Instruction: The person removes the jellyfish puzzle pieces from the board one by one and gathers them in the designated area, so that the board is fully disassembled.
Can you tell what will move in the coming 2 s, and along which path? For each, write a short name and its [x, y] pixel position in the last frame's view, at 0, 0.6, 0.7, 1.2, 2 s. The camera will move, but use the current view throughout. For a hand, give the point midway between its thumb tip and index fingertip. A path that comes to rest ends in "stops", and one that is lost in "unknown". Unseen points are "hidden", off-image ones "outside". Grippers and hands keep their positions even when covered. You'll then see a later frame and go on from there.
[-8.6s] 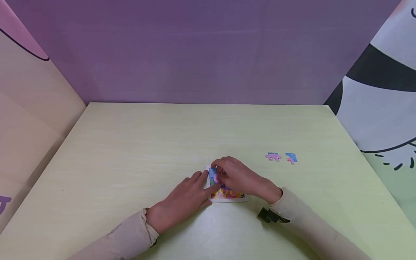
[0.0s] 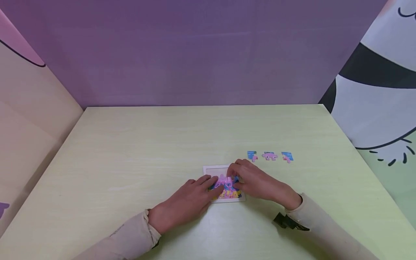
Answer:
right hand: [239, 181] [238, 179] [239, 180] [242, 179] [249, 177]

